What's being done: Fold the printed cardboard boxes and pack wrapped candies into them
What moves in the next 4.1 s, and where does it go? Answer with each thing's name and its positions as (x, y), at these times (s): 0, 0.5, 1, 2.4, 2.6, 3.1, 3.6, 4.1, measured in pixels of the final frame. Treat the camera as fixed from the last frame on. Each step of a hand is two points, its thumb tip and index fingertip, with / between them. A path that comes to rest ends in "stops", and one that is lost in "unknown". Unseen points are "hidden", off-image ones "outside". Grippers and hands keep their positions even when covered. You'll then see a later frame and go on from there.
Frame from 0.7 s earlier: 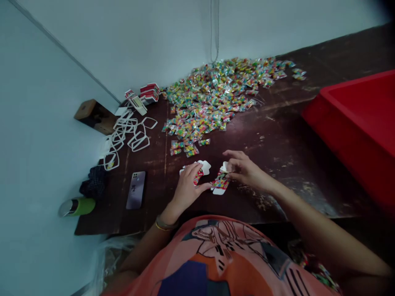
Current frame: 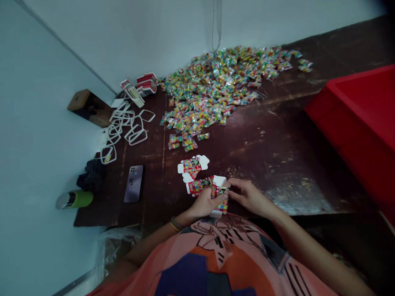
colorful printed candy box: (219, 197) (224, 204) (217, 206) (199, 208) (192, 194) (217, 183) (213, 186) (210, 188)
wrapped candy: (203, 136) (203, 136) (203, 136) (201, 138) (199, 153) (225, 171) hidden hidden
left hand: (228, 197)/(223, 192) (223, 201)/(226, 200) (219, 205)/(222, 189) (199, 211)/(204, 204) (193, 200)/(198, 190) (222, 191)/(223, 178) (212, 178)/(220, 180) (209, 181)/(218, 176)
right hand: (225, 193)/(224, 193) (230, 203)/(227, 198) (220, 200)/(215, 198) (196, 150)/(188, 148) (203, 151)/(199, 151) (223, 164)/(227, 166) (220, 180)/(220, 174) (216, 178)/(210, 177)

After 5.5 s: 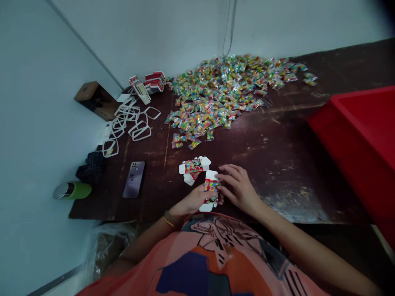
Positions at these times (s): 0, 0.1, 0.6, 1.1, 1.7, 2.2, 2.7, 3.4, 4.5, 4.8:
colorful printed candy box: (210, 191) (211, 194) (205, 180) (216, 198) (221, 205) (218, 207) (211, 201) (205, 185) (221, 193) (220, 198)
wrapped candy: hidden hidden hidden hidden hidden hidden hidden (237, 168) (224, 183) hidden
left hand: (218, 194)/(219, 190) (219, 195)/(220, 191) (210, 180)/(211, 169) (233, 214)/(225, 207) (219, 202)/(219, 202) (217, 209)/(224, 189) (217, 203)/(220, 189) (209, 191)/(211, 182) (218, 182)/(225, 186) (219, 186)/(226, 192)
right hand: (223, 191)/(215, 182) (221, 188)/(215, 180) (222, 183)/(222, 185) (222, 204)/(225, 209) (227, 203)/(223, 199) (220, 201)/(216, 199) (219, 178)/(210, 179) (230, 193)/(228, 175) (230, 183)/(221, 181) (228, 184)/(227, 186)

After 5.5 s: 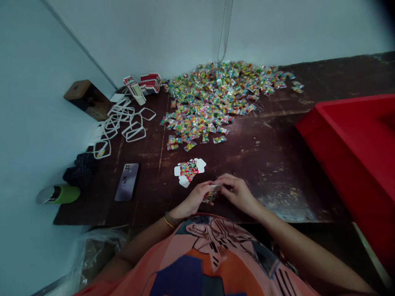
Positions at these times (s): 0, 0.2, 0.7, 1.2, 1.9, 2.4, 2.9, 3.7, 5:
colorful printed candy box: (211, 194) (212, 190) (238, 200) hidden hidden hidden hidden hidden hidden
colorful printed candy box: (189, 168) (189, 168) (189, 168) (203, 174) (207, 193) (215, 205) (213, 211) (195, 210) (213, 196)
left hand: (213, 187)/(219, 186) (212, 183)/(220, 181) (216, 186)/(217, 181) (204, 174)/(204, 167) (217, 200)/(213, 199) (214, 205)/(217, 200) (213, 203)/(216, 188) (194, 212)/(193, 207) (215, 188)/(220, 196)
right hand: (218, 189)/(213, 186) (217, 182)/(211, 180) (245, 193)/(238, 190) (218, 181)/(213, 169) (213, 194)/(215, 196) (222, 198)/(220, 196) (214, 201)/(212, 207) (216, 157)/(212, 148) (221, 190)/(214, 193)

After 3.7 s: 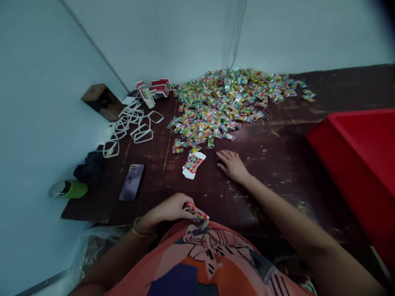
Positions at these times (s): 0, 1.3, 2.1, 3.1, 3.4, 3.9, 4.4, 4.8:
colorful printed candy box: (197, 215) (216, 203) (222, 193) hidden hidden hidden hidden hidden
colorful printed candy box: (193, 164) (193, 164) (193, 164) (198, 166) (213, 179) (213, 179) (210, 189) (212, 199)
left hand: (195, 218)/(195, 212) (219, 195)/(223, 203) (220, 197)/(224, 192) (199, 170)/(192, 165) (208, 179)/(205, 182) (209, 186)/(206, 178) (219, 197)/(219, 195) (224, 207)/(220, 202)
right hand: (220, 162)/(217, 153) (225, 197)/(217, 199) (221, 194)/(216, 191) unknown

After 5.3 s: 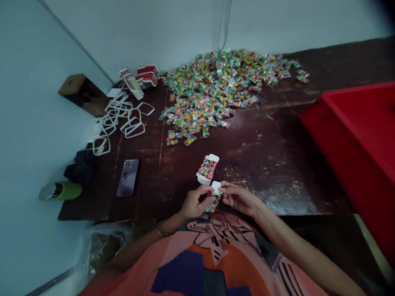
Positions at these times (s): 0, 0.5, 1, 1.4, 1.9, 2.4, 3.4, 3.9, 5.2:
colorful printed candy box: (214, 197) (206, 206) (205, 202) (185, 201) (204, 181) (212, 185) (211, 191) hidden hidden
colorful printed candy box: (208, 169) (208, 169) (208, 169) (208, 169) (208, 169) (208, 169) (208, 169) (209, 167) (213, 196)
wrapped candy: (223, 124) (223, 124) (223, 124) (222, 133) (233, 208) hidden hidden hidden hidden
left hand: (213, 197)/(213, 193) (207, 197)/(207, 182) (208, 202)/(210, 184) (186, 202)/(187, 198) (209, 184)/(210, 179) (220, 193)/(218, 183) (215, 189)/(221, 182) (206, 174)/(202, 173) (217, 189)/(213, 183)
right hand: (221, 192)/(221, 188) (208, 197)/(204, 200) (212, 199)/(202, 197) (225, 140)/(222, 134) (242, 222)/(232, 213) (219, 180)/(214, 180) (217, 185)/(209, 178) unknown

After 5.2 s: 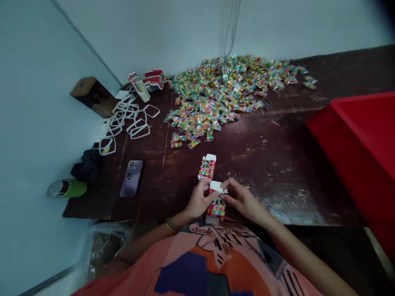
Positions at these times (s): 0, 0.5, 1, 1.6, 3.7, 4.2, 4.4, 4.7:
colorful printed candy box: (217, 201) (222, 209) (217, 211) (195, 198) hidden hidden hidden hidden
colorful printed candy box: (207, 167) (207, 167) (207, 167) (207, 167) (212, 170) (215, 171) (218, 178) (217, 181)
left hand: (221, 194)/(216, 188) (220, 202)/(220, 198) (219, 211)/(220, 189) (195, 207)/(199, 202) (210, 175)/(203, 171) (215, 182)/(212, 183) (221, 187)/(221, 177) (227, 183)/(229, 179)
right hand: (223, 194)/(225, 192) (224, 203)/(221, 200) (224, 208)/(213, 205) (214, 143)/(208, 140) (272, 225)/(265, 219) (219, 177)/(217, 170) (223, 176)/(225, 174) (222, 178)/(225, 179)

